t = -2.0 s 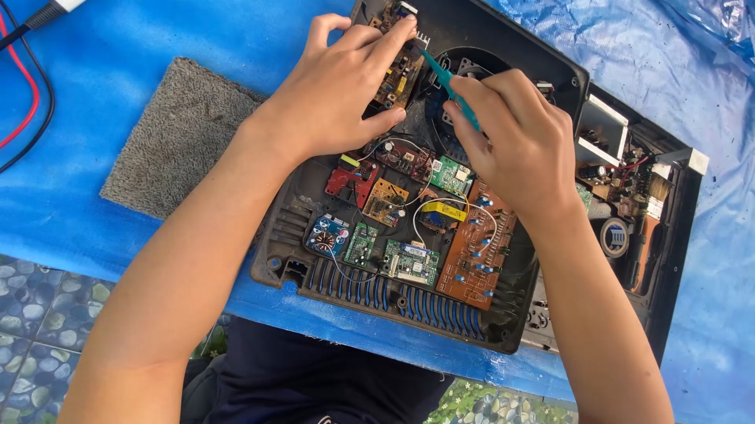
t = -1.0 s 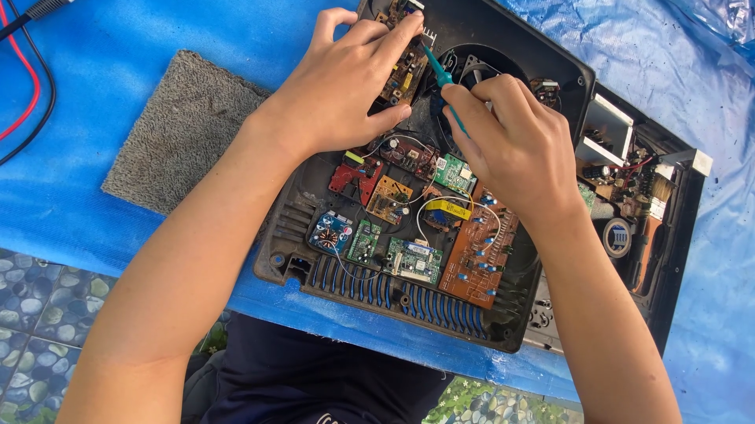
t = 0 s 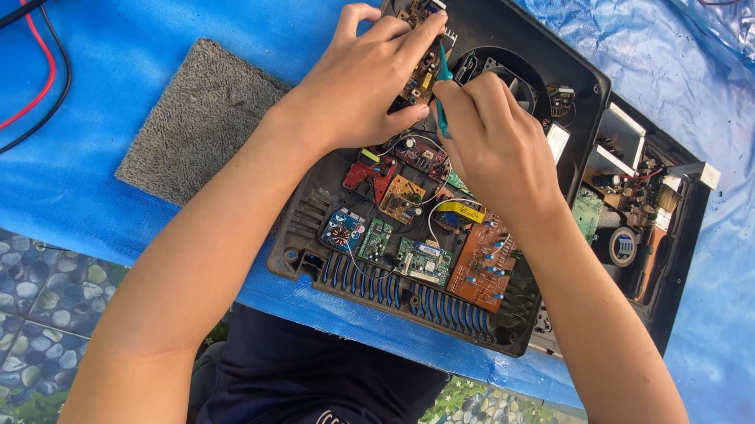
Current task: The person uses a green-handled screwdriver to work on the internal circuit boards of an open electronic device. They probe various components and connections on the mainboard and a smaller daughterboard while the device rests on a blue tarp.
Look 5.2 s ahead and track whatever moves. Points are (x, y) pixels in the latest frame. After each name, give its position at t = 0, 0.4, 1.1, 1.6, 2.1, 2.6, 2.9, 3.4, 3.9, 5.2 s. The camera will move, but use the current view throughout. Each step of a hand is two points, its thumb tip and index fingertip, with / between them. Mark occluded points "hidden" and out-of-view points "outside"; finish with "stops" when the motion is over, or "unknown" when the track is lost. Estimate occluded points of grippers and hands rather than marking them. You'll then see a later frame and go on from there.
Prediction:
left hand: (423, 101)/(437, 9) (420, 102)/(436, 6) (421, 107)/(437, 16) (421, 108)/(438, 15) (421, 110)/(440, 17) (414, 111)/(439, 19) (416, 109)/(438, 18) (406, 113)/(440, 16) (417, 112)/(440, 17) (423, 112)/(444, 16)
right hand: (448, 114)/(445, 80) (452, 117)/(449, 78) (451, 97)/(447, 72) (458, 109)/(439, 83) (456, 112)/(438, 84) (450, 108)/(432, 86) (459, 114)/(435, 84) (438, 101)/(427, 88) (462, 122)/(433, 90) (456, 116)/(444, 92)

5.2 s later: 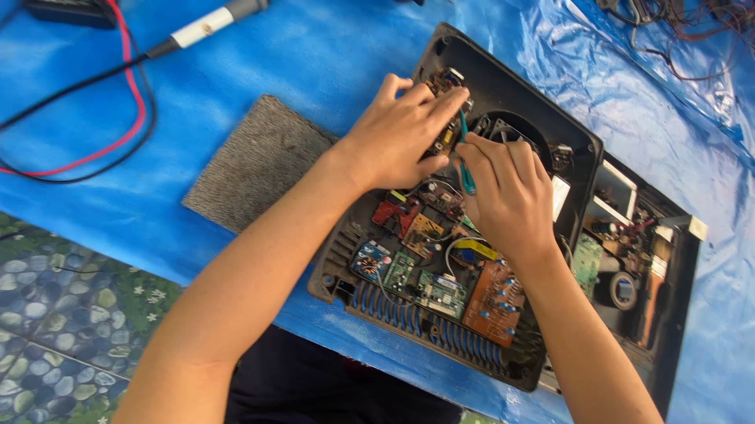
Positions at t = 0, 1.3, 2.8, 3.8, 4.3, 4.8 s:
green-handled screwdriver: (465, 148) (447, 151) (446, 148) (536, 123) (511, 98) (512, 106)
left hand: (440, 161)/(460, 87) (437, 164)/(458, 107) (429, 159)/(457, 94) stops
right hand: (472, 165)/(463, 146) (462, 152)/(452, 146) (455, 150)/(441, 147) (533, 118)/(542, 111) (512, 85)/(518, 88) (511, 106)/(534, 95)

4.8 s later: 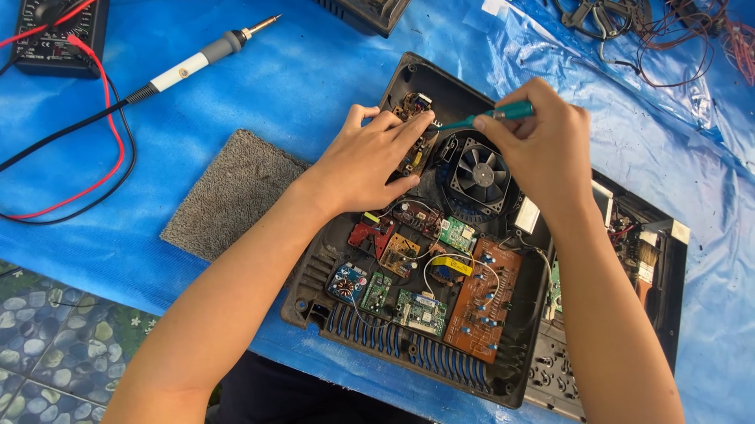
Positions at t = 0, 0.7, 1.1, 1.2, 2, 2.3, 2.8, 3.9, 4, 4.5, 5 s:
green-handled screwdriver: (481, 119) (483, 121) (482, 111) (483, 109) (486, 113) (486, 114) (488, 118) (485, 113) (483, 112) (486, 108) (623, 262)
right hand: (480, 120)/(501, 107) (491, 121)/(491, 113) (489, 110)/(497, 95) (489, 106)/(498, 93) (493, 111)/(502, 104) (490, 112)/(502, 105) (492, 113)/(503, 110) (491, 106)/(505, 102) (490, 101)/(502, 96) (493, 101)/(503, 95) (678, 267)/(674, 263)

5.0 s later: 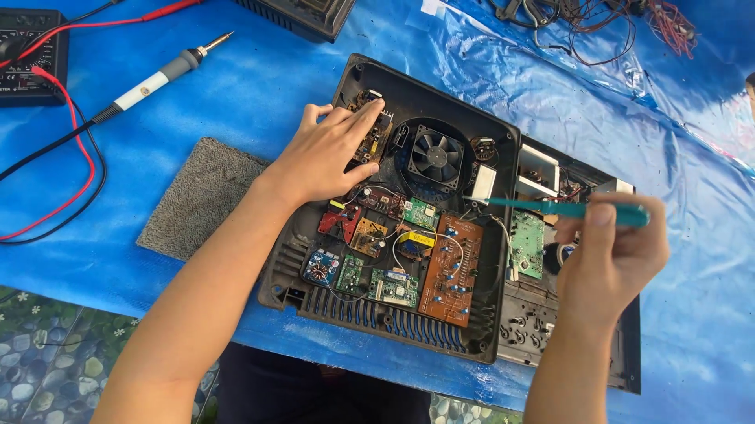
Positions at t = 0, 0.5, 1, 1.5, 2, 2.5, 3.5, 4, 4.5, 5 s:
green-handled screwdriver: (559, 208) (534, 266) (526, 281) stops
left hand: (374, 165)/(377, 100) (370, 172)/(375, 100) (363, 135)/(372, 100) (364, 134)/(374, 100) (364, 135)/(373, 101) (362, 136)/(373, 101) (363, 132)/(375, 101) (344, 105)/(359, 75) (349, 111)/(364, 84) (353, 112)/(366, 84)
right hand: (602, 204)/(602, 203) (559, 279)/(578, 273) (553, 294)/(561, 285) (547, 296)/(557, 287) (547, 296)/(558, 286) (550, 299)/(559, 287) (551, 301)/(562, 289) (551, 304)/(563, 289) (548, 301)/(561, 286) (546, 307)/(560, 289)

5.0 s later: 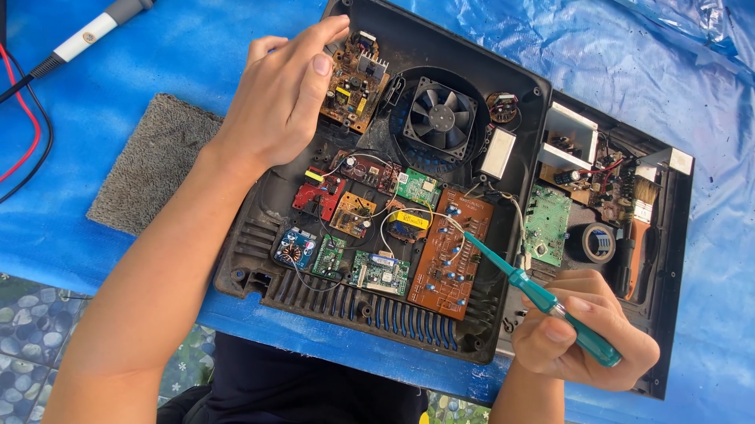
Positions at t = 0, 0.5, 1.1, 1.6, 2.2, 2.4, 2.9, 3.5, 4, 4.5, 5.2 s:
green-handled screwdriver: (533, 290) (530, 290) (532, 291) (530, 289) (529, 291) (529, 291) (529, 287) (527, 287) (523, 285) (524, 286) (509, 269)
left hand: (320, 57)/(346, 18) (326, 58)/(339, 26) (328, 60)/(345, 31) (327, 64)/(356, 30) (325, 65)/(344, 45) (325, 69)/(352, 28) (324, 60)/(355, 28) (330, 55)/(312, 94) (344, 95)/(340, 96) (345, 96)/(341, 98) (339, 104)/(338, 93)
right hand: (558, 320)/(579, 298) (555, 317)/(575, 296) (558, 321)/(579, 298) (555, 319)/(577, 297) (553, 319)/(575, 297) (553, 320)/(575, 299) (554, 316)/(573, 294) (553, 313)/(574, 292) (549, 310)/(569, 291) (549, 312)/(569, 293) (528, 293)/(547, 280)

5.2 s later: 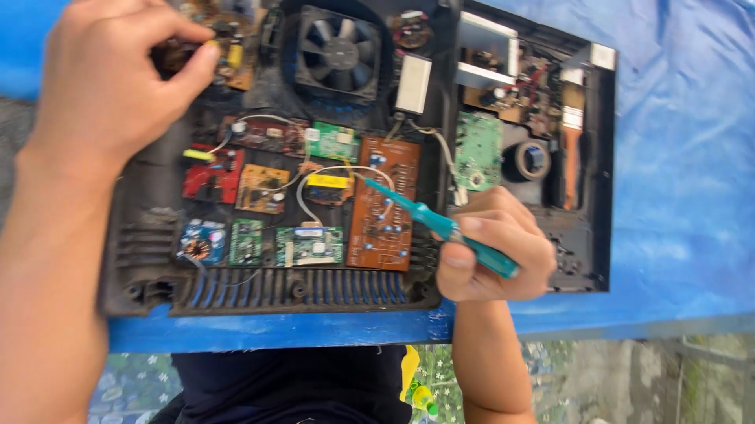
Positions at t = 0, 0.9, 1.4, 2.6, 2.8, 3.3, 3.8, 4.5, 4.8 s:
green-handled screwdriver: (432, 220) (432, 217) (424, 216) (436, 211) (434, 210) (421, 210) (403, 210) stops
left hand: (205, 50)/(197, 34) (192, 43)/(191, 33) (197, 43)/(191, 32) (202, 34)/(201, 30) (203, 37)/(201, 29) (201, 35)/(200, 30) (210, 41)/(196, 32) (203, 40)/(196, 26) (201, 40)/(197, 26)
right hand: (453, 244)/(472, 224) (453, 235)/(471, 223) (446, 235)/(466, 223) (468, 227)/(487, 214) (465, 224)/(484, 211) (444, 218)/(467, 206) (419, 215)/(435, 211) (419, 221)/(438, 212) (424, 220)/(443, 211)

